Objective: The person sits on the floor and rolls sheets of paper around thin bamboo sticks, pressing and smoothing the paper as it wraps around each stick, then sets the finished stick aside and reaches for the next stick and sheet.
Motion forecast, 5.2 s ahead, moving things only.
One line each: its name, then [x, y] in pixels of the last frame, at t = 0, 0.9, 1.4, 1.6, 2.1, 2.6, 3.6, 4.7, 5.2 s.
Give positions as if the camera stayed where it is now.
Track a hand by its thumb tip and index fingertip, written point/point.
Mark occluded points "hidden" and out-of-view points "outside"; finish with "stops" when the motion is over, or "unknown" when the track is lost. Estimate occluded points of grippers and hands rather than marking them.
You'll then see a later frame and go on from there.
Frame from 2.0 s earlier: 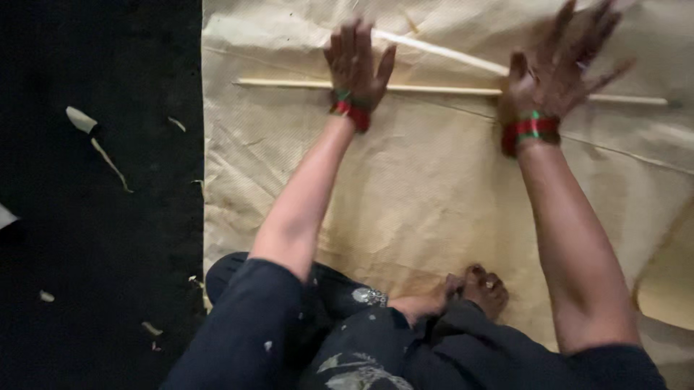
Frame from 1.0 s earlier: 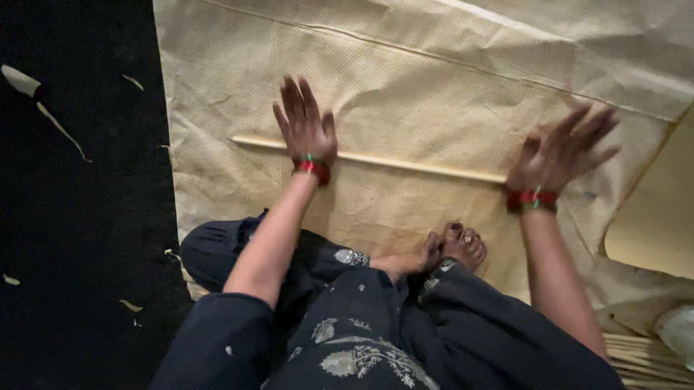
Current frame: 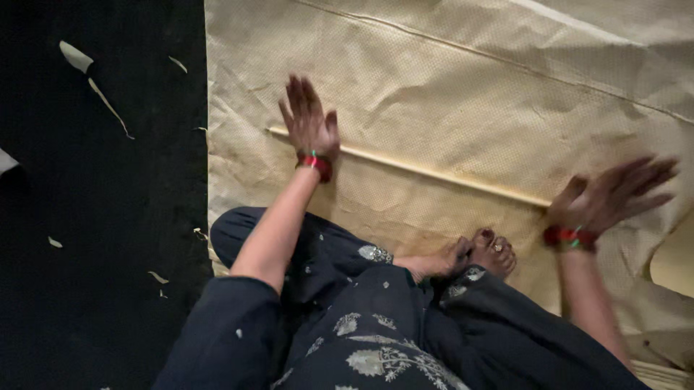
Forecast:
rolled paper tube: [436, 174] [423, 180] [452, 120] [444, 131] [411, 174] [432, 141] [453, 122] [435, 148] [410, 185]
left hand: [333, 110]/[301, 81] [340, 149]/[309, 120] [365, 65]/[344, 34] [371, 126]/[351, 109] [341, 131]/[315, 102] [367, 133]/[353, 123] [405, 102]/[384, 79] [395, 134]/[378, 117] [405, 166]/[378, 133]
right hand: [578, 175]/[650, 156] [532, 207]/[597, 196] [617, 108]/outside [550, 165]/[615, 136] [508, 170]/[563, 154] [479, 160]/[521, 125] [556, 135]/[628, 106] [540, 174]/[595, 147] [511, 208]/[567, 194]

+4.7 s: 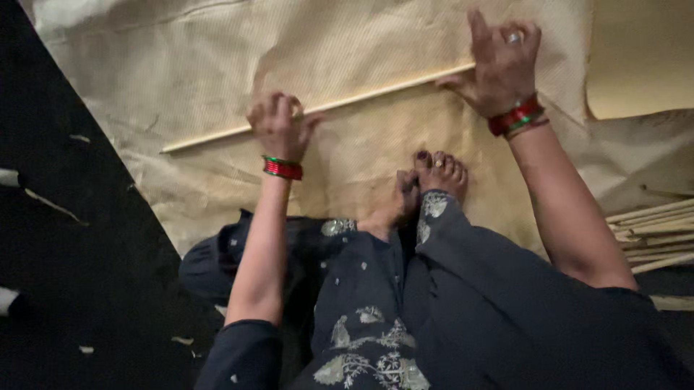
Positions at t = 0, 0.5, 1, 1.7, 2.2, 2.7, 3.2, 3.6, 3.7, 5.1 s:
rolled paper tube: [347, 102] [348, 158] [341, 101] [409, 137] [374, 78] [360, 156] [355, 76] [403, 75] [450, 64] [109, 291]
left hand: [309, 109]/[288, 101] [337, 134]/[295, 115] [275, 59]/[236, 47] [287, 144]/[244, 133] [216, 101]/[200, 95] [243, 160]/[204, 153] [252, 46]/[219, 21] [419, 73]/[421, 71] [461, 90]/[467, 73] [154, 257]/[153, 264]
right hand: [451, 76]/[483, 22] [450, 123]/[494, 83] unknown

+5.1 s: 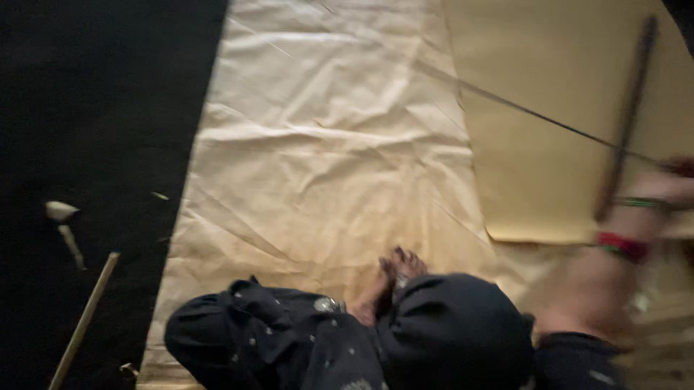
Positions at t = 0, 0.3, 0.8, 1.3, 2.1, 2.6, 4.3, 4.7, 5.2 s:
rolled paper tube: [78, 336] [188, 280] outside outside outside hidden hidden hidden hidden
thin metal rod: hidden [435, 127] [427, 126] [427, 126] [427, 126] [421, 129] hidden hidden [426, 156]
tan paper sheet: [569, 108] [569, 108] [569, 108] [569, 108] [587, 150] [572, 154] [469, 153] [331, 166] hidden
dark wooden bar: [628, 117] [628, 117] [628, 117] [628, 117] [628, 117] [628, 117] [665, 128] [548, 144] [595, 129]
tan paper sheet with curled corner: hidden hidden hidden hidden hidden hidden outside outside [574, 206]
left hand: [119, 337]/[112, 345] [205, 275]/[198, 278] [371, 223]/[373, 200] [364, 249]/[373, 229] [432, 195]/[459, 179] [440, 183]/[451, 177] [324, 154]/[334, 149] [207, 209]/[212, 207] unknown

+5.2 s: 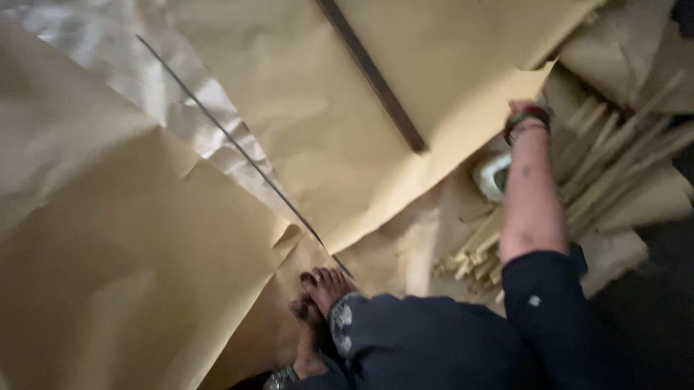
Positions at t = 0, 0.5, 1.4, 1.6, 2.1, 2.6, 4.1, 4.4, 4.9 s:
thin metal rod: [241, 152] [241, 152] [241, 152] [223, 156] [281, 114] [142, 196] hidden [150, 216] [173, 271]
tan paper sheet: hidden hidden [116, 240] [125, 247] [131, 249] outside [186, 187] [147, 167] [168, 190]
tan paper sheet with curled corner: [434, 81] [484, 12] [376, 67] stops
right hand: [505, 94]/[544, 91] outside [343, 207]/[352, 199] [328, 215]/[335, 207] [351, 145]/[353, 149] [254, 137]/[252, 135] [347, 246]/[330, 234] [311, 260]/[297, 228] [291, 242]/[278, 220]

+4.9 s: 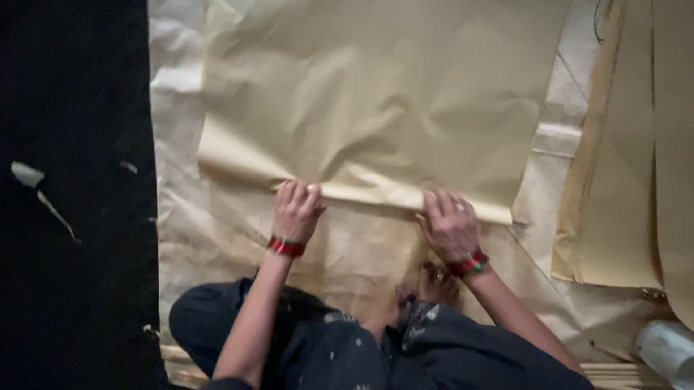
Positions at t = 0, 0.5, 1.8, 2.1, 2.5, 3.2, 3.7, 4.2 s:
thin metal rod: [363, 202] [361, 180] [361, 193] [359, 196] [368, 195] [361, 198] [352, 200] [366, 198]
tan paper sheet: [374, 97] [386, 100] [350, 129] [350, 136] [356, 137] [363, 147] [353, 155] [362, 153]
left hand: [324, 209]/[320, 188] [319, 183]/[303, 171] [273, 195]/[260, 191] [354, 192]/[348, 185] [268, 194]/[253, 193] [262, 197]/[248, 195] [308, 201]/[292, 198] [265, 199]/[256, 201]
right hand: [417, 218]/[424, 192] [401, 192]/[400, 188] [459, 205]/[482, 199] [376, 198]/[371, 192] [470, 202]/[487, 196] [446, 205]/[459, 199] [407, 200]/[412, 199] [479, 205]/[492, 200]

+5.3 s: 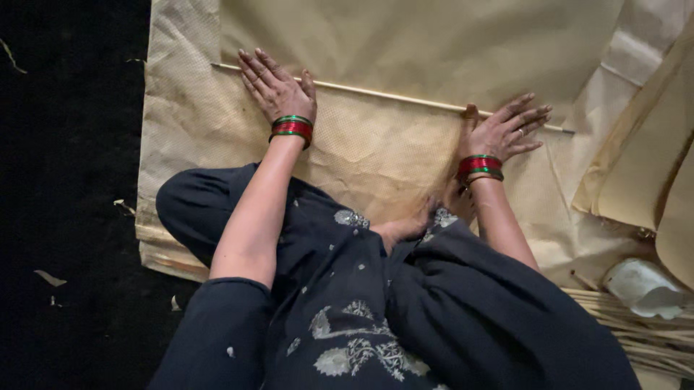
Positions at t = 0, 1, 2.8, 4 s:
thin metal rod: [393, 96] [381, 126] [403, 106] [392, 130]
tan paper sheet: [407, 46] [395, 62] [402, 65] [391, 67]
left hand: [305, 67]/[254, 46] [383, 126]/[381, 114] [387, 99]/[378, 84] [372, 135]/[362, 125]
right hand: [468, 100]/[534, 95] [422, 172]/[437, 127] [448, 35]/[505, 8] [457, 97]/[504, 81]

